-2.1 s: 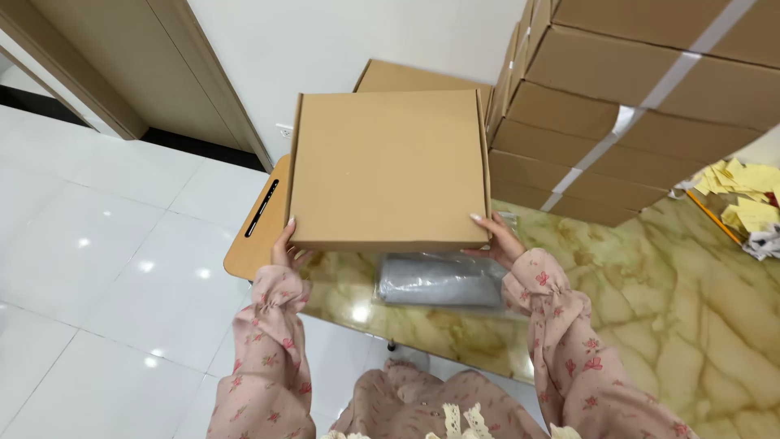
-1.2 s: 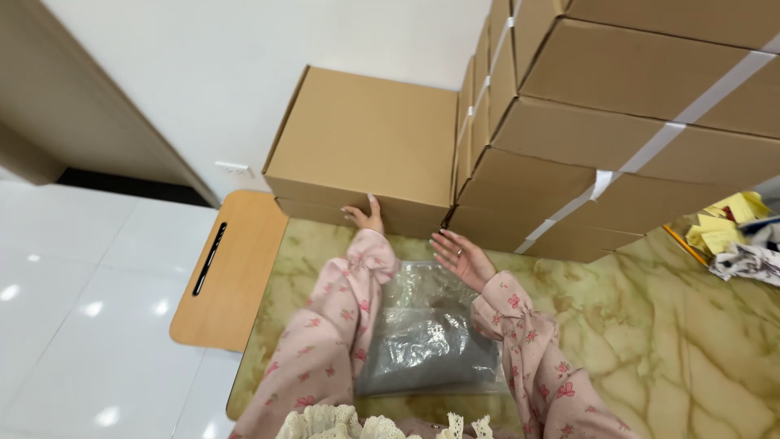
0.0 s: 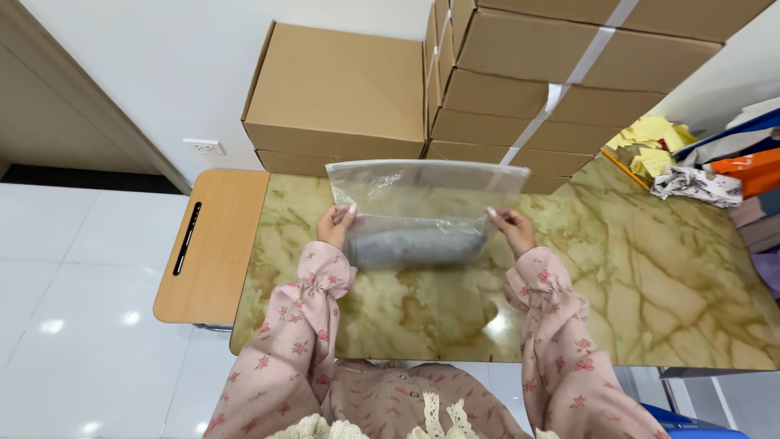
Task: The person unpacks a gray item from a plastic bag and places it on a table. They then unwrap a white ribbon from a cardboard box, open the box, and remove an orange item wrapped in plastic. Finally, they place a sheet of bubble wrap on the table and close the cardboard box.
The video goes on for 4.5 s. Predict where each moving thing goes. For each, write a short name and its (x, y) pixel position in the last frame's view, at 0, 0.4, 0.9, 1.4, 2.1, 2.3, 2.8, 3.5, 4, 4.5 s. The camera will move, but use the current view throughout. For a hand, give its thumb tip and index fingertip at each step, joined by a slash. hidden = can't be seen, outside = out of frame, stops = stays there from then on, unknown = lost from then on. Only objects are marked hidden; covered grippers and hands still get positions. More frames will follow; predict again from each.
clear plastic zip bag: (423, 213) (435, 240) (421, 229) (407, 211) (414, 220) (414, 221) (412, 219) (411, 226) (395, 221) (397, 196)
rolled gray garment: (416, 244) (425, 232) (412, 223) (403, 197) (413, 217) (416, 219) (416, 215) (412, 211) (390, 214) (409, 210)
left hand: (358, 208)/(354, 206) (356, 238)/(352, 229) (368, 262)/(369, 261) (397, 271)/(391, 250) (364, 246)/(355, 247) (357, 240)/(352, 245) (425, 240)/(400, 227) (373, 218)/(361, 220) (373, 221)/(364, 217) (371, 205)/(360, 215)
right hand: (487, 211)/(489, 207) (513, 229)/(518, 219) (491, 258)/(493, 253) (477, 266)/(474, 265) (428, 256)/(434, 257) (426, 255)/(426, 243) (428, 229)/(431, 229) (409, 224)/(407, 227) (387, 219)/(385, 211) (393, 165)/(408, 134)

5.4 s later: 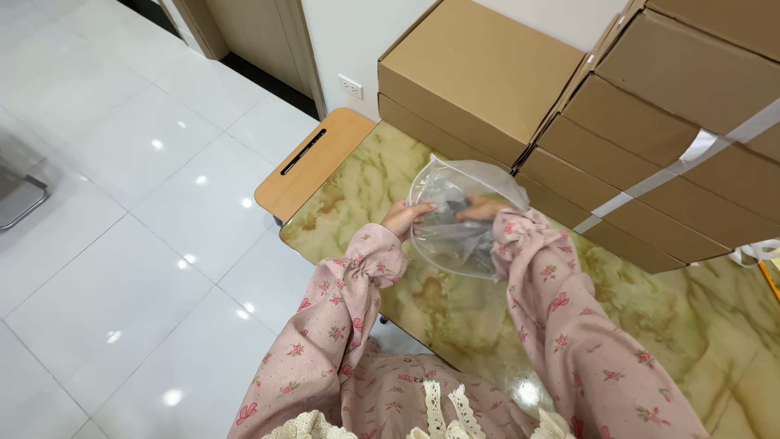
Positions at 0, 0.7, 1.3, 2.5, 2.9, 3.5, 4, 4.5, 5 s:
clear plastic zip bag: (466, 217) (457, 223) (450, 244) (577, 296) (528, 284) (517, 283) (496, 288) stops
rolled gray garment: (461, 222) (457, 228) (455, 244) (552, 280) (616, 335) (695, 342) (586, 367) outside outside
left hand: (437, 206)/(430, 207) (410, 195)/(415, 208) (378, 196)/(399, 205) (491, 233)/(489, 242) (461, 222)/(465, 225) (501, 236)/(504, 213) (587, 380)/(576, 340) outside outside
right hand: (443, 223)/(463, 211) (434, 237)/(454, 219) (441, 250)/(455, 239) (550, 263)/(552, 270) (672, 332)/(654, 344) (668, 344)/(725, 342) (676, 344)/(628, 333) outside outside

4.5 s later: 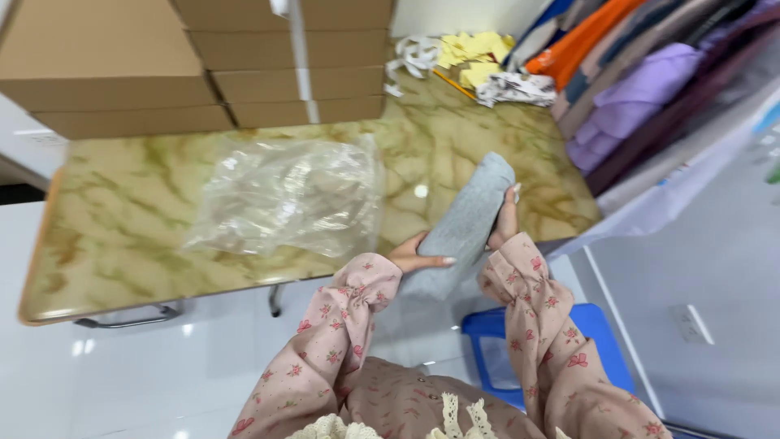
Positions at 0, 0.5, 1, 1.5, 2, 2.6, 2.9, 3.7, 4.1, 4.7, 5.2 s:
clear plastic zip bag: (290, 198) (290, 198) (290, 198) (290, 198) (290, 198) (290, 198) (290, 198) (290, 198) (300, 215) (310, 207) (318, 210)
rolled gray garment: (463, 227) (520, 221) (517, 139) (514, 122) stops
left hand: (451, 259)/(440, 237) (499, 233)/(482, 217) (489, 140)/(460, 141) (485, 125)/(464, 116) (474, 132)/(459, 125) (428, 133)/(420, 134) (392, 187)/(386, 187) (242, 243)/(238, 241) (226, 250)/(219, 245) (206, 256)/(200, 252) (217, 243)/(212, 246)
right hand: (511, 175)/(485, 188) (546, 201)/(527, 205) (540, 142)/(533, 144) (534, 131)/(536, 138) (518, 150)/(524, 129) (592, 117)/(594, 105) (571, 149)/(575, 164) (382, 230)/(384, 231) (373, 253)/(387, 252) (388, 222)/(393, 219) (398, 205)/(410, 216)

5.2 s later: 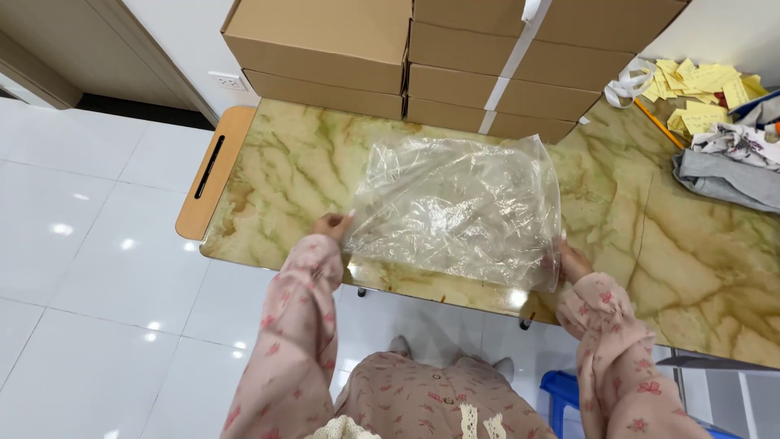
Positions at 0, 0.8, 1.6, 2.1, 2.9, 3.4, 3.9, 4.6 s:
clear plastic zip bag: (455, 211) (446, 222) (436, 224) (445, 189) (441, 227) (442, 224) (437, 224) (440, 231)
left hand: (354, 215)/(347, 216) (334, 240)/(330, 241) (331, 243)/(329, 245) (326, 233)/(321, 231) (332, 227)/(333, 227) (342, 224)/(337, 226) (347, 228)/(338, 222) (340, 207)/(339, 208)
right hand: (550, 235)/(553, 249) (533, 237)/(536, 241) (529, 249)/(538, 243) (553, 229)/(567, 214) (536, 249)/(540, 252) (530, 232)/(541, 245) (524, 234)/(539, 231) (518, 201)/(521, 204)

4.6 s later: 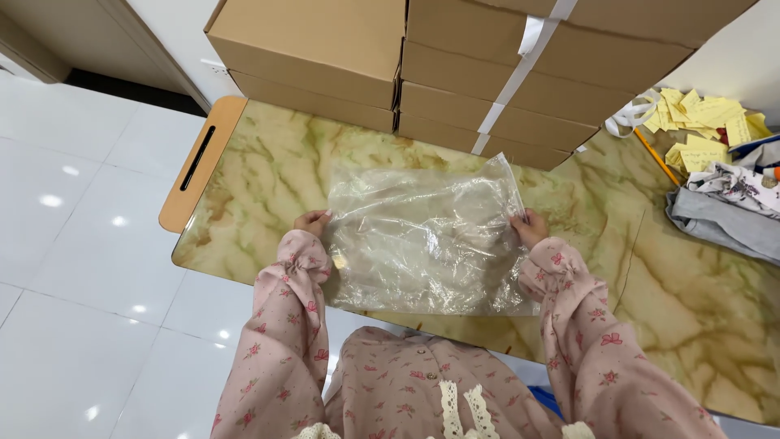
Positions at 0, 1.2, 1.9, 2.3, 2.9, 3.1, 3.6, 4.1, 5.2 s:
clear plastic zip bag: (429, 240) (437, 232) (430, 212) (430, 208) (422, 203) (422, 203) (422, 203) (422, 203) (420, 216)
left hand: (330, 208)/(329, 209) (334, 208)/(342, 192) (345, 134)/(341, 131) (359, 141)/(356, 119) (376, 143)/(369, 121) (371, 137)/(360, 114) (368, 160)/(359, 141) (338, 224)/(357, 196) (320, 234)/(304, 229)
right hand: (511, 215)/(514, 218) (529, 173)/(528, 181) (532, 164)/(537, 166) (494, 169)/(515, 159) (491, 173)/(508, 152) (482, 164)/(500, 151) (479, 192)/(490, 172) (413, 236)/(415, 211) (508, 284)/(529, 276)

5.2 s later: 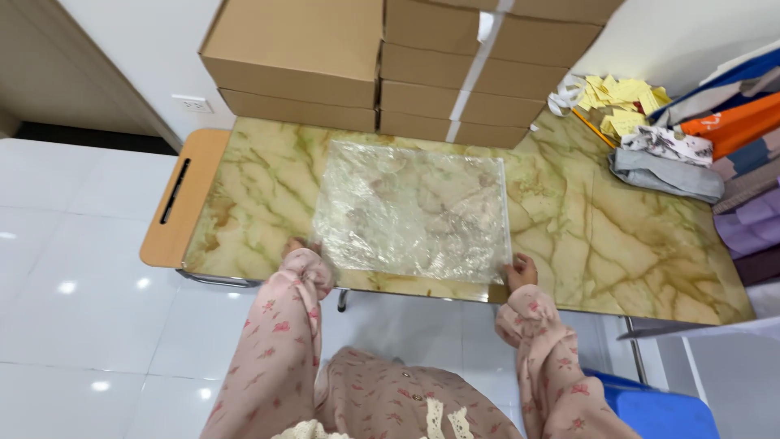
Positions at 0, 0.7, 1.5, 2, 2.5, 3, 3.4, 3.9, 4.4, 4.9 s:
clear plastic zip bag: (412, 211) (330, 204) (316, 202) (316, 202) (316, 202) (316, 202) (316, 202) hidden hidden hidden
left hand: (322, 239)/(305, 236) (233, 237)/(221, 245) (254, 238)/(246, 217) (252, 242)/(246, 220) (318, 207)/(311, 187) (375, 139)/(370, 124) outside outside outside outside
right hand: (501, 261)/(518, 251) (421, 250)/(438, 241) (332, 255)/(333, 233) (383, 280)/(392, 256) (472, 221)/(470, 207) (581, 150)/(582, 137) outside outside outside outside

